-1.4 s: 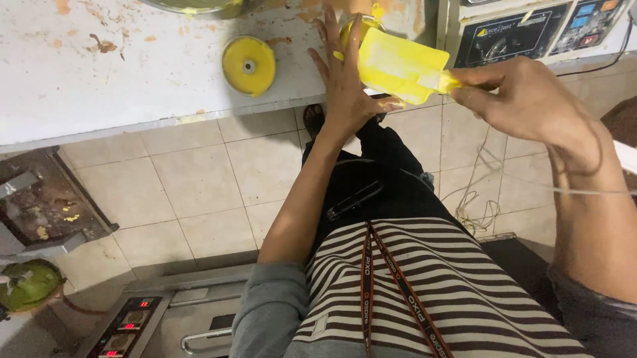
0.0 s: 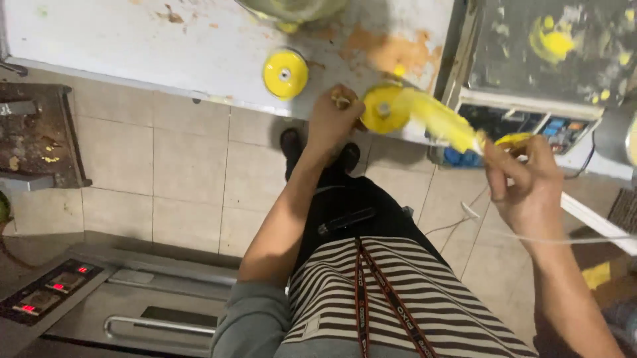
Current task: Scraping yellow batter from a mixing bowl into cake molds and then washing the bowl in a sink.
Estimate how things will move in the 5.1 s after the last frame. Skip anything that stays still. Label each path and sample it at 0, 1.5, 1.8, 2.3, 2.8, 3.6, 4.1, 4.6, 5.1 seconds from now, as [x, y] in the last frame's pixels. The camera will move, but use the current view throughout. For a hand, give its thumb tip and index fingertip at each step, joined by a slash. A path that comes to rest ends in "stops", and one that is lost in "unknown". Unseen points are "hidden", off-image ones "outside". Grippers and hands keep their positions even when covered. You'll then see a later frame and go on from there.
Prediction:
long white-handled spatula: [518, 171] hidden [442, 14] [473, 42] [452, 112] [399, 147] [585, 115] [586, 101] [417, 134]
steel mixing bowl with yellow batter: [294, 8] outside outside outside outside outside outside outside outside
small round cake mold: [384, 108] [288, 73] stops
left hand: [359, 103]/[354, 102] outside outside outside outside outside outside outside outside

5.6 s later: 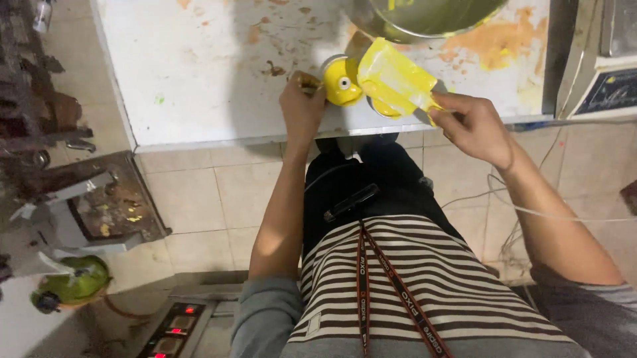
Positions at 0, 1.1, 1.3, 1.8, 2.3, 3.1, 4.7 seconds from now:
long white-handled spatula: [433, 104] [519, 102] [567, 73] outside outside outside [482, 240]
steel mixing bowl with yellow batter: [433, 10] [433, 10] [433, 10] [433, 10] outside outside [357, 221]
small round cake mold: [342, 82] [331, 63] [324, 71] stops
wire whisk attachment: hidden hidden hidden hidden outside outside [355, 223]
left hand: [320, 84]/[312, 79] [312, 71]/[310, 64] [302, 77]/[299, 75] [348, 32]/outside [394, 27]/[360, 10] [334, 50]/[333, 56] [350, 278]/[349, 276]
right hand: [434, 113]/[424, 97] [481, 107]/[446, 96] [546, 82]/[551, 71] outside outside outside outside

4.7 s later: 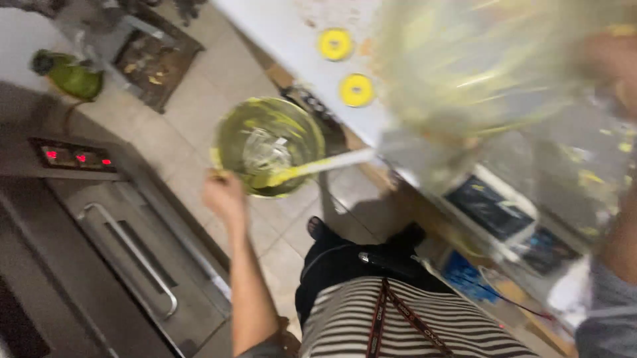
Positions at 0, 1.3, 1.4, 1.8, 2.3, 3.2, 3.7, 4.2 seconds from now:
long white-handled spatula: [314, 167] outside outside outside outside stops
steel mixing bowl with yellow batter: [269, 146] outside outside outside outside outside stops
wire whisk attachment: [267, 152] outside outside outside hidden hidden hidden hidden
translucent plastic bowl: [483, 55] outside outside outside outside outside outside outside
left hand: [224, 176]/[226, 176] outside outside outside outside outside outside outside
right hand: [503, 51]/[525, 4] outside outside outside outside outside outside outside

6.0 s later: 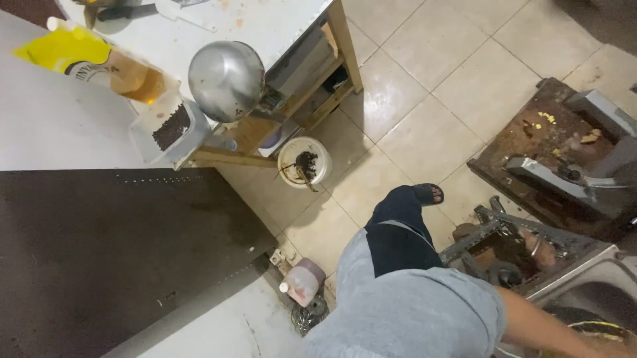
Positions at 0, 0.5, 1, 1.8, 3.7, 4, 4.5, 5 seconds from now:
translucent plastic bowl: hidden hidden [624, 345] [478, 127] [485, 146] [470, 149] [469, 147] [483, 142]
yellow-brown sponge: hidden hidden hidden [502, 120] [525, 141] hidden hidden hidden

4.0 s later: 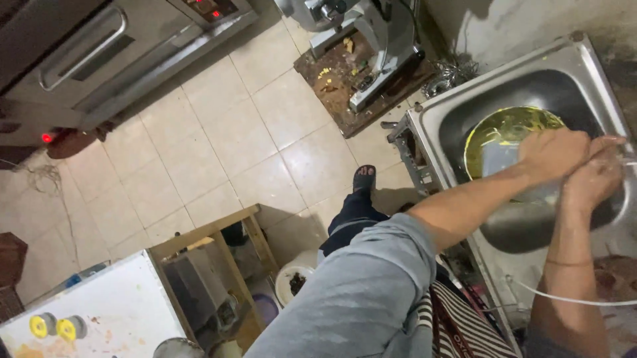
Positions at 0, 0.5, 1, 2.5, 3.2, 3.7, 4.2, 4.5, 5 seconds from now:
translucent plastic bowl: [527, 171] [527, 169] [544, 168] [540, 174] [540, 148] [533, 140] [554, 145] [551, 149] [534, 162]
yellow-brown sponge: hidden hidden hidden hidden [580, 164] [580, 169] [614, 188] [610, 174] [586, 203]
left hand: [594, 150]/[579, 159] [594, 133]/[560, 156] [593, 114]/[560, 147] [583, 163]/[554, 153] [534, 125]/[533, 128] [496, 109]/[500, 116] [490, 129]/[491, 140] [480, 140]/[487, 148] [478, 142]/[481, 151]
right hand: [612, 152]/[595, 146] [600, 154]/[588, 159] [618, 162]/[603, 160] [605, 155]/[597, 167] [574, 161]/[574, 155] [587, 168]/[564, 167] [614, 174]/[594, 176] [589, 179]/[621, 170] [582, 190]/[577, 184]

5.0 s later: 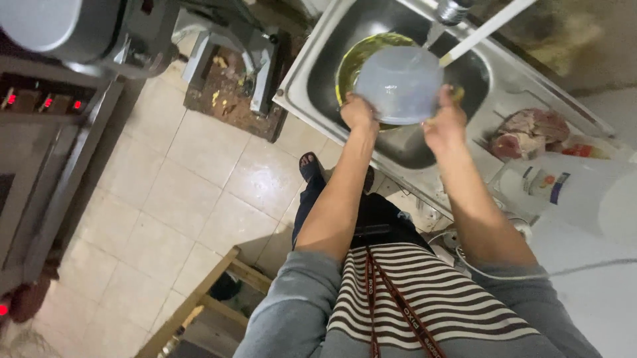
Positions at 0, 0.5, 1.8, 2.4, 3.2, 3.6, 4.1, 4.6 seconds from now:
translucent plastic bowl: [399, 85] [390, 51] [396, 74] [367, 79] [392, 67] [386, 78] [389, 65] [414, 87]
yellow-brown sponge: [455, 94] hidden [387, 50] [388, 46] [367, 63] [401, 47] [440, 60] [467, 43]
left hand: [348, 94]/[358, 99] [392, 115]/[351, 63] [358, 96]/[357, 92] [330, 100]/[322, 64] [364, 80]/[357, 41] [360, 85]/[368, 44] [354, 89]/[344, 57] [407, 102]/[392, 106]
right hand: [444, 86]/[441, 82] [416, 38]/[401, 34] [388, 38]/[395, 35] [394, 38]/[399, 42] [380, 60]/[370, 50] [397, 46]/[399, 33] [425, 70]/[435, 66] [461, 39]/[455, 48]

